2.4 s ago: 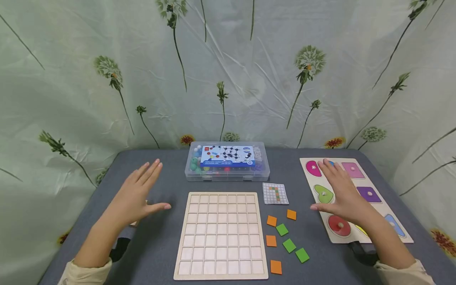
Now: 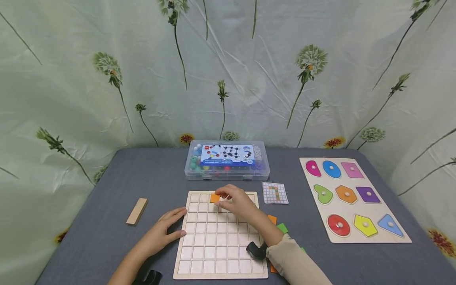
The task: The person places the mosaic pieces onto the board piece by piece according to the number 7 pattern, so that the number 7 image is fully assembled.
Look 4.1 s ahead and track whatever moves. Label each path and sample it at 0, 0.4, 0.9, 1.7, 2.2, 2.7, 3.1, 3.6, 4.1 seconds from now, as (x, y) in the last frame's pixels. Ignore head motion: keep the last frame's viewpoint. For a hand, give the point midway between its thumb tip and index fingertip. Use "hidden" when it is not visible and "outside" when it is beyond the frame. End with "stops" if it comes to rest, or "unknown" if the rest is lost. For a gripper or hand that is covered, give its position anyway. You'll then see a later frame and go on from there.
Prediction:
green square mosaic tile: (282, 229) (282, 229) (282, 229) (282, 229) (282, 229) (280, 227) (259, 208) (225, 198) (224, 206)
right hand: (213, 200) (209, 207) (210, 206) (264, 209) (279, 231) (278, 230) (256, 210) (222, 200) (220, 208)

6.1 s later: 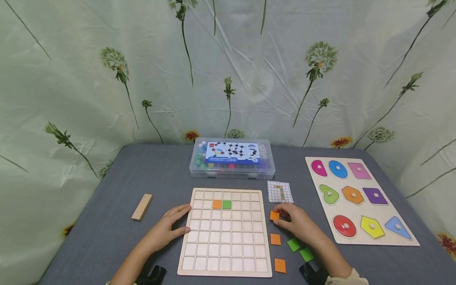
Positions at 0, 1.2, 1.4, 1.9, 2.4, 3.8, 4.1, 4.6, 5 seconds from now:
orange square mosaic tile: (274, 216) (237, 205) stops
green square mosaic tile: (294, 245) (294, 245) (294, 245) (294, 245) (294, 245) (246, 205) (238, 211) stops
right hand: (271, 218) (233, 206) (232, 206) (250, 198) (283, 231) (244, 208) (235, 213) stops

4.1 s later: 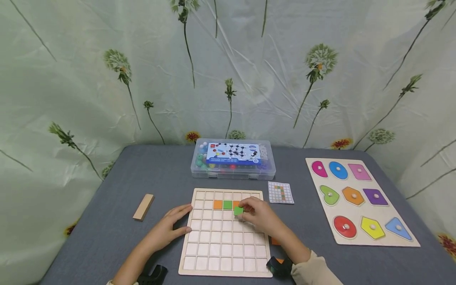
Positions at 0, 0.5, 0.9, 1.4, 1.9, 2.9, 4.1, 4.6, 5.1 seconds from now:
orange square mosaic tile: (275, 241) (275, 241) (275, 241) (275, 241) (276, 239) (240, 225) stops
green square mosaic tile: (307, 255) (307, 255) (307, 255) (307, 255) (307, 255) (307, 255) (307, 255) (306, 257) (289, 241)
right hand: (236, 213) (236, 217) (237, 214) (264, 223) (273, 242) (236, 227) (288, 241) (302, 261) (285, 244)

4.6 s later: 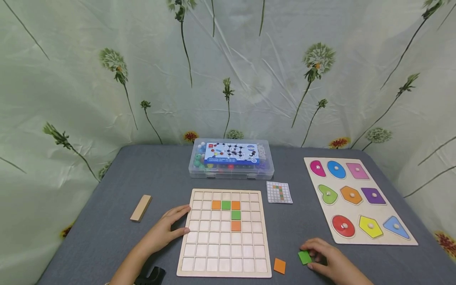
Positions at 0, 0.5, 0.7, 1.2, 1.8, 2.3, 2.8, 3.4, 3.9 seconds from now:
green square mosaic tile: (305, 257) (288, 241) (269, 234) (241, 238) (236, 237) stops
orange square mosaic tile: (279, 266) (279, 266) (279, 266) (279, 266) (279, 266) (279, 266) (280, 266) (262, 243) (238, 249)
right hand: (301, 261) (284, 244) (265, 237) (237, 241) (235, 240) (254, 240) (273, 268) (256, 247) (235, 253)

